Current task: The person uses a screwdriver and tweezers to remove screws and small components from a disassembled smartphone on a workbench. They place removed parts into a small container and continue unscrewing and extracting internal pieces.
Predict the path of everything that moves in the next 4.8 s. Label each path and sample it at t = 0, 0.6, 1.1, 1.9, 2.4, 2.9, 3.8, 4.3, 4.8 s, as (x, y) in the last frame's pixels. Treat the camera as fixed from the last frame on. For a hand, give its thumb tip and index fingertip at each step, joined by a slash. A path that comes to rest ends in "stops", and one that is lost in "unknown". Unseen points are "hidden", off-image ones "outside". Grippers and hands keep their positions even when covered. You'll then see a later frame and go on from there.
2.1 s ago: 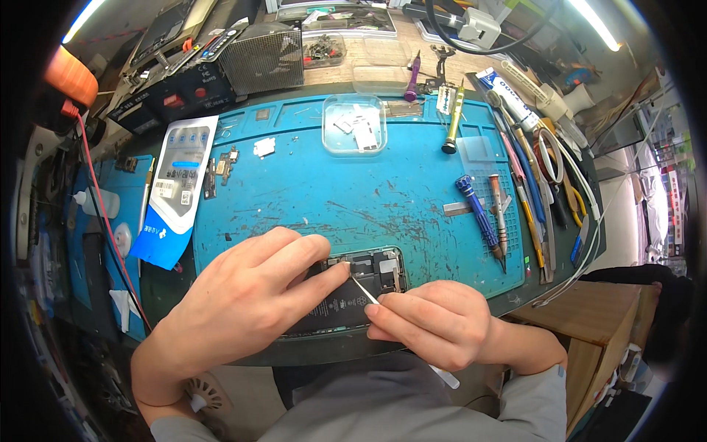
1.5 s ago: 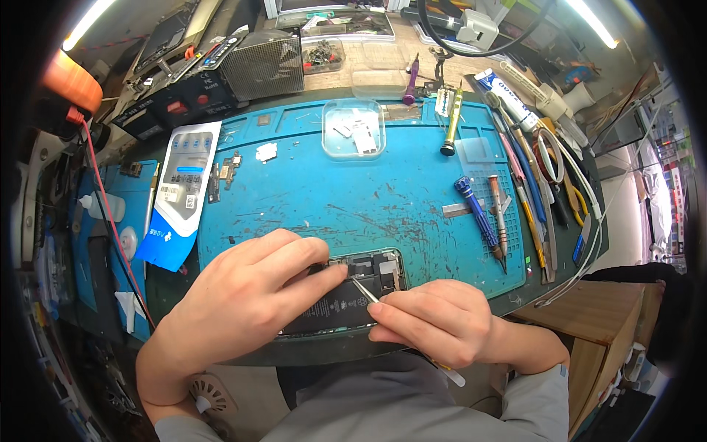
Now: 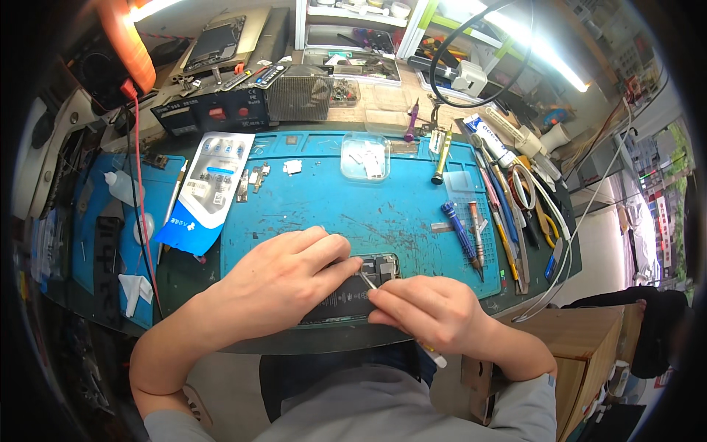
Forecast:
metal tweezers: (402, 319) (418, 303) (415, 304) (394, 332) (493, 224) (315, 153) (413, 236) (404, 300) (398, 309)
small L-shaped metal bracket: hidden hidden hidden (352, 282) (383, 217) stops
square metal cover plate: (292, 167) (292, 167) (292, 167) (292, 167) (292, 167) (292, 167) hidden hidden (367, 267)
left hand: (318, 286)/(355, 265) (318, 286)/(353, 265) (320, 283)/(353, 263) (320, 252)/(347, 234) (292, 201)/(305, 178) (240, 138)/(239, 127) (376, 242)/(384, 221) (338, 248)/(340, 211) (339, 276)/(347, 238)
right hand: (376, 316)/(381, 294) (382, 307)/(384, 285) (384, 302)/(385, 287) (377, 322)/(379, 309) (452, 208)/(446, 208) (312, 165)/(316, 148) (387, 248)/(388, 226) (388, 263)/(391, 254) (379, 276)/(378, 265)

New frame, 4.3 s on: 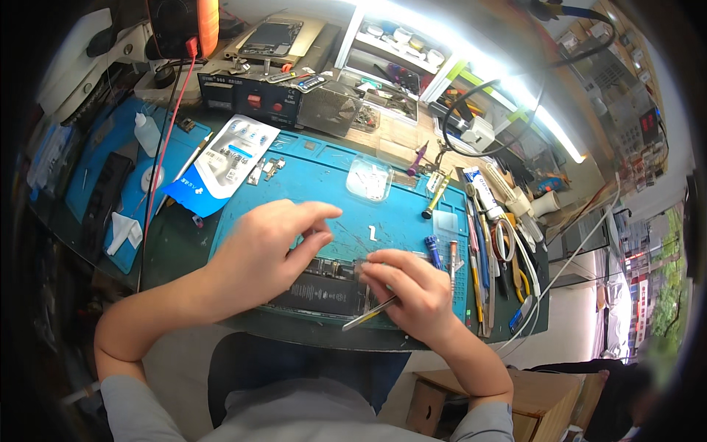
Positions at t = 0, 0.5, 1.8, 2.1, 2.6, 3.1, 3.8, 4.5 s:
metal tweezers: (373, 312) (361, 308) (384, 319) (384, 312) (386, 314) (386, 313) (394, 288) (463, 254)
left hand: (326, 249)/(336, 217) (320, 275)/(337, 241) (325, 328)/(329, 290) (345, 332)/(335, 288) (341, 343)/(330, 293) (341, 340)/(328, 291) (333, 330)/(330, 287) (323, 315)/(335, 278)
right hand: (367, 275)/(371, 266) (355, 286)/(357, 274) (366, 309)/(365, 283) (357, 318)/(355, 280) (356, 321)/(353, 288) (353, 320)/(352, 285) (381, 299)/(390, 271) (465, 266)/(471, 263)

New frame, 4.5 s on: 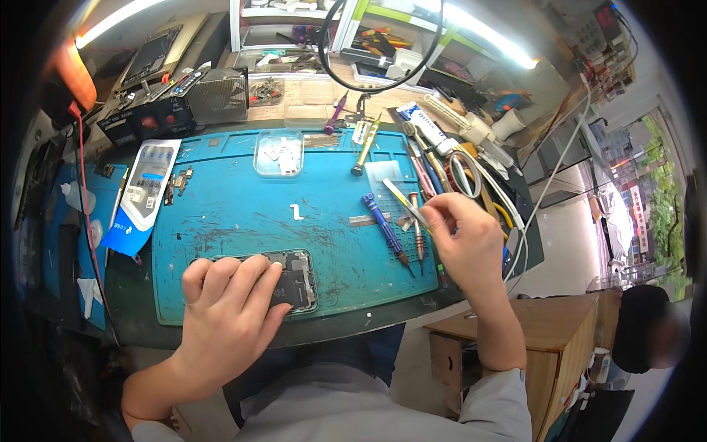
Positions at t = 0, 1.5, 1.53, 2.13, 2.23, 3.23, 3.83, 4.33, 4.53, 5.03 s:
metal tweezers: (409, 206) (426, 193) stops
silver and copper screwdriver: (418, 229) (469, 222) (470, 220) (365, 157) (351, 159) (345, 172) (349, 179) stops
left hand: (276, 312)/(271, 272) (281, 249)/(274, 244) (280, 249)/(273, 243) (249, 196)/(255, 188) (246, 196)/(254, 186) (250, 199)/(258, 187) (241, 183)/(250, 178) (239, 189)/(249, 174) stops
right hand: (422, 216)/(429, 211) (468, 229)/(465, 210) (468, 228)/(464, 209) (368, 155)/(384, 106) (354, 159)/(373, 106) (344, 175)/(365, 121) (336, 187)/(358, 144) (342, 189)/(369, 144) stops

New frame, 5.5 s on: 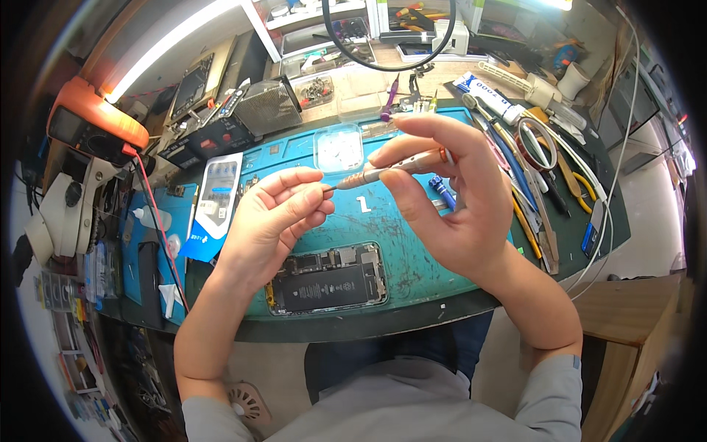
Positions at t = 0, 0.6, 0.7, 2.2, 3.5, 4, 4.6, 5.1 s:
silver and copper screwdriver: (390, 170) (415, 186) (410, 234) hidden (498, 191) (338, 150) stops
left hand: (310, 190)/(318, 175) (334, 213)/(344, 189) (354, 261)/(370, 246) (351, 274)/(363, 257) (280, 193)/(283, 180) (277, 190)/(278, 180) (279, 192)/(281, 180) (282, 197)/(293, 173)
right hand: (389, 178)/(397, 115) (409, 191)/(411, 114) (410, 237)/(394, 176) (379, 288)/(350, 254) (485, 201)/(484, 146) (336, 152)/(329, 117) (342, 146)/(335, 113) (341, 148)/(332, 116)

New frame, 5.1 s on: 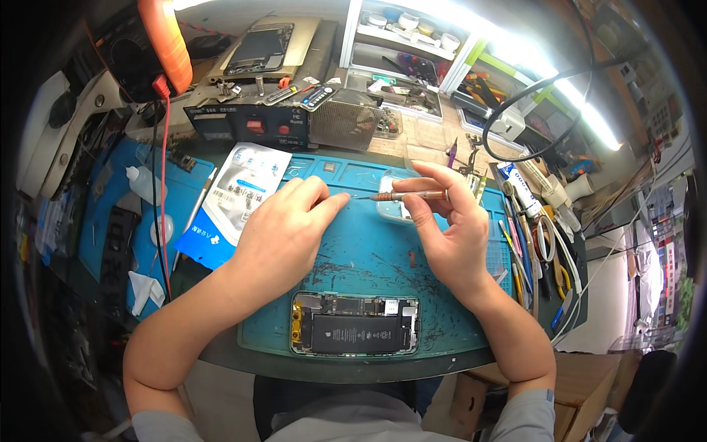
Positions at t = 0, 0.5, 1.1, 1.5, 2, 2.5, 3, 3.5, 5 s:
silver and copper screwdriver: (404, 196) (404, 195) (406, 205) (413, 204) (422, 206) (490, 202) (486, 237) (474, 269) (470, 277)
left hand: (319, 220)/(339, 199) (315, 226)/(337, 205) (337, 223)/(336, 212) (339, 218)/(337, 212) (339, 220)/(340, 214) (367, 365)/(388, 318) (404, 380)/(373, 323) (400, 374)/(378, 328) (397, 366)/(375, 323)
right hand: (408, 198)/(413, 164) (406, 198)/(412, 163) (410, 205)/(421, 170) (418, 205)/(431, 165) (425, 210)/(440, 157) (502, 202)/(518, 162) (502, 240)/(521, 188) (477, 287)/(516, 213) (458, 288)/(482, 232)

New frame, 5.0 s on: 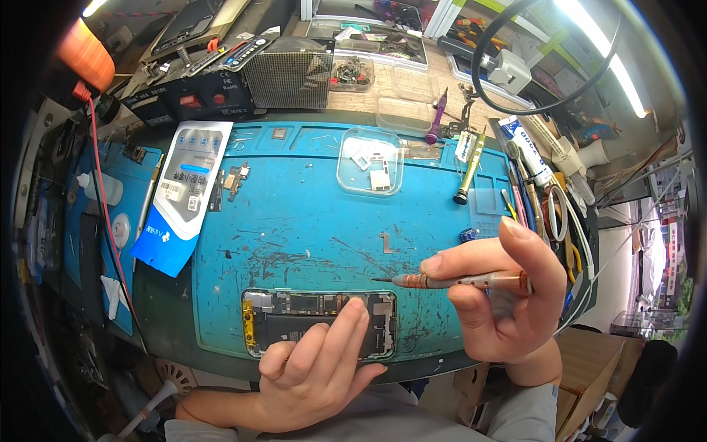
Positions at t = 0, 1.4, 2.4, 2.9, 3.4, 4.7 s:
silver and copper screwdriver: (455, 282) (403, 305) (366, 313) (376, 305) (368, 312) (371, 309)
right hand: (441, 291)/(475, 219) (389, 311)/(390, 266) (375, 319)/(342, 292) (361, 327)/(348, 266) (374, 323)/(332, 269) (392, 316)/(345, 271)

